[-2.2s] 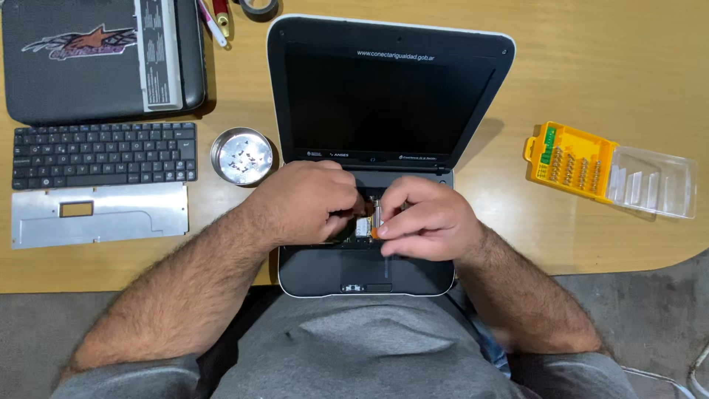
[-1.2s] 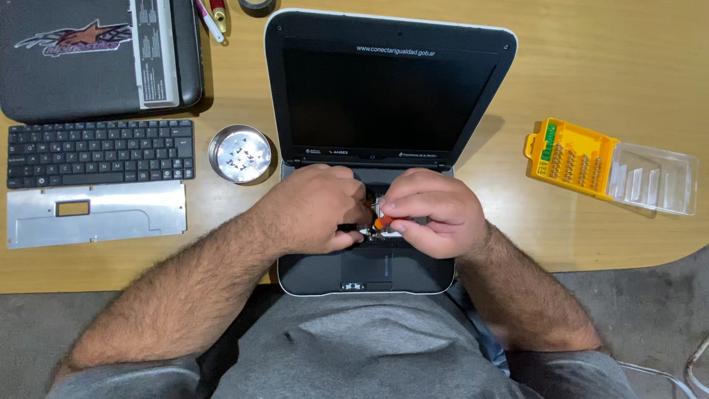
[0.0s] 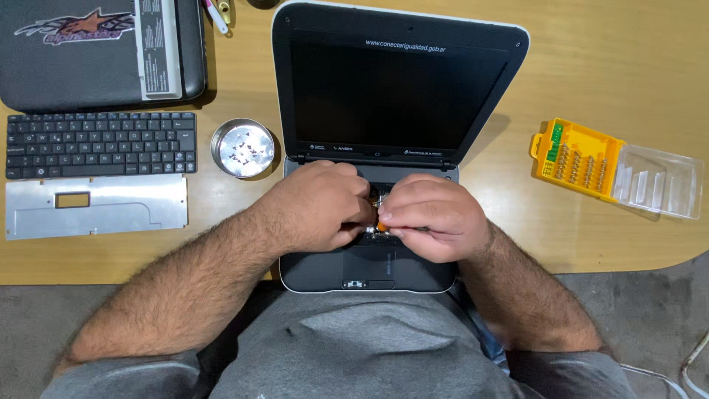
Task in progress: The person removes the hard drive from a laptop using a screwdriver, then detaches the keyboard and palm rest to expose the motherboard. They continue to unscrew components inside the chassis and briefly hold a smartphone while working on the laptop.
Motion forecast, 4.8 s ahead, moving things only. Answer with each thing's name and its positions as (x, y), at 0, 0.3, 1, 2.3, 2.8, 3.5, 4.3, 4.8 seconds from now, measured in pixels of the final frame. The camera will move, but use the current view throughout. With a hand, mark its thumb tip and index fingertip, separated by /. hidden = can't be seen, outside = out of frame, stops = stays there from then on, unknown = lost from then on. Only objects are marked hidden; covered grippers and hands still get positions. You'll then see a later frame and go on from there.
small wireless card with white label: (368, 225) (368, 225) (368, 225) (364, 227) (366, 223) (365, 222) (188, 131) (219, 141)
left hand: (366, 228)/(355, 222) (375, 236)/(365, 222) (294, 157)/(291, 153) (297, 168)/(293, 171) (320, 193)/(316, 191) (362, 232)/(358, 206) (183, 149)/(177, 121) (208, 148)/(210, 127)
right hand: (391, 227)/(379, 223) (403, 221)/(391, 215) (434, 192)/(429, 189) (366, 234)/(360, 217) (371, 230)/(371, 221) (370, 226)/(379, 229) (373, 221)/(382, 217) (370, 218)/(382, 219)

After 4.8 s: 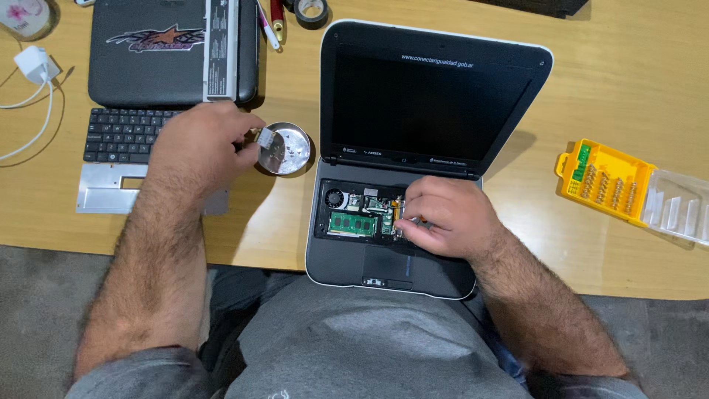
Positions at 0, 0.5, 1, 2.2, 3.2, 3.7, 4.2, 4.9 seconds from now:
orange-red screwdriver: hidden hidden (455, 206) (487, 204) (485, 229) (484, 225) (500, 224) (519, 248)
hard drive in black caddy: (427, 221) (427, 221) (427, 221) (442, 220) (446, 224) (448, 225) (454, 222) (459, 228)
left hand: (254, 145)/(258, 127) (254, 135)/(259, 120) (328, 189)/(332, 179) (381, 225)/(377, 218) (427, 245)/(436, 203) (425, 249)/(441, 199) (383, 211)/(390, 195) (418, 201)/(420, 202)
right hand: (395, 218)/(406, 220) (397, 218)/(408, 220) (445, 198)/(431, 198) (455, 204)/(472, 207) (466, 218)/(474, 236) (456, 221)/(468, 188) (472, 216)/(468, 190) (487, 227)/(495, 205)

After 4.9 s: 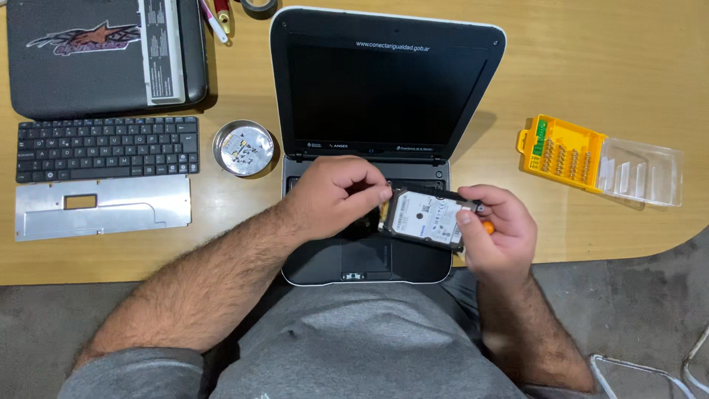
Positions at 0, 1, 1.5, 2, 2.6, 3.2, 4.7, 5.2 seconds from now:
orange-red screwdriver: (487, 227) (488, 221) (485, 228) (480, 241) (471, 254) (477, 252) (489, 238) (478, 232)
left hand: (388, 192)/(389, 192) (389, 195)/(394, 191) (387, 199)/(388, 188) (384, 184)/(390, 182) (389, 184)/(392, 182) (378, 182)/(374, 185) (377, 187)/(376, 172) (401, 219)/(402, 208)
right hand: (456, 210)/(462, 188) (457, 207)/(463, 189) (455, 214)/(463, 195) (457, 223)/(472, 204) (448, 230)/(457, 222) (452, 232)/(461, 224) (472, 220)/(485, 204) (448, 221)/(467, 199)

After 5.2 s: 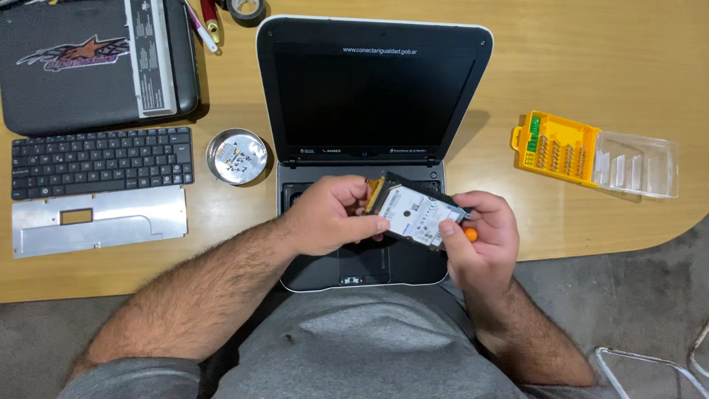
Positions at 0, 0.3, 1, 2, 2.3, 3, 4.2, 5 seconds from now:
orange-red screwdriver: (470, 234) (458, 248) (501, 223) (500, 220) (506, 218) (481, 202) (477, 196) (477, 196)
hard drive in black caddy: (417, 214) (382, 201) (1, 249) (18, 165) (32, 173) (28, 184) stops
left hand: (392, 224)/(393, 212) (360, 191)/(364, 180) outside/(8, 191) (65, 166)/(4, 176) (72, 167)/(3, 201) (247, 185)/(237, 163) (326, 275)/(321, 240) (334, 287)/(331, 234)
right hand: (440, 223)/(458, 201) (435, 249)/(442, 213) (490, 198)/(497, 195) (481, 201)/(485, 201) (487, 204)/(490, 202) (471, 193)/(463, 188) (442, 220)/(443, 209) (385, 291)/(384, 225)

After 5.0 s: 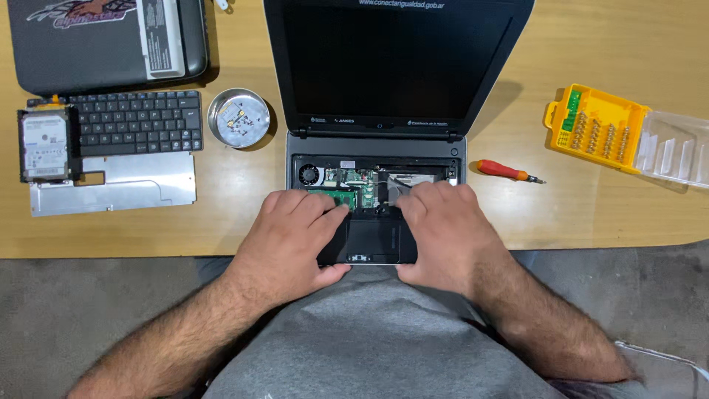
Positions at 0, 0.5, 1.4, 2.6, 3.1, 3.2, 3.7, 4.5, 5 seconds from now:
left hand: (345, 263)/(344, 209) (348, 262)/(347, 208) (349, 260)/(344, 210) (344, 267)/(337, 211) (346, 274)/(339, 211) (349, 276)/(338, 213) (323, 276)/(317, 209) (313, 277)/(314, 206) (309, 278)/(313, 210)
right hand: (398, 271)/(401, 203) (400, 269)/(398, 200) (395, 269)/(400, 203) (383, 274)/(396, 209) (384, 278)/(393, 211) (383, 278)/(392, 211) (389, 279)/(397, 210) (389, 278)/(386, 202) (388, 281)/(391, 215)

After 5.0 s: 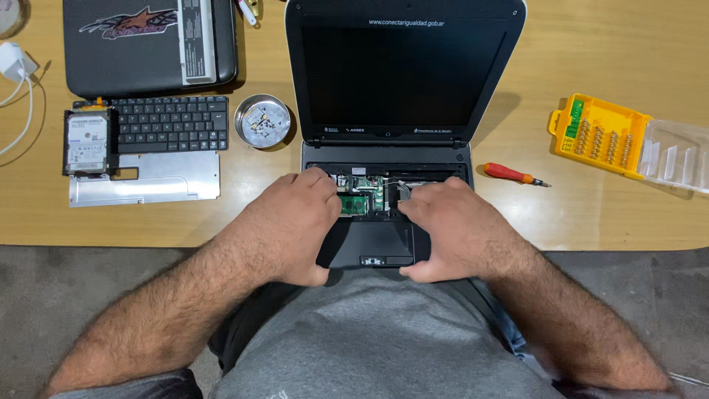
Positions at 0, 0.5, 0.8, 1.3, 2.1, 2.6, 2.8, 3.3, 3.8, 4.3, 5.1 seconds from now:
left hand: (324, 269)/(329, 206) (308, 221)/(292, 181) (319, 204)/(295, 173) (322, 202)/(296, 185) (346, 273)/(347, 216) (345, 275)/(350, 218) (343, 274)/(349, 220) (345, 274)/(345, 224) (347, 280)/(354, 222) (332, 281)/(324, 196) (331, 290)/(298, 197)
right hand: (399, 275)/(402, 213) (401, 278)/(405, 216) (398, 280)/(401, 218) (396, 278)/(400, 216) (403, 280)/(410, 217) (433, 198)/(444, 164) (436, 195)/(448, 163) (392, 282)/(403, 214) (393, 283)/(399, 218) (401, 285)/(406, 225) (406, 284)/(400, 215)

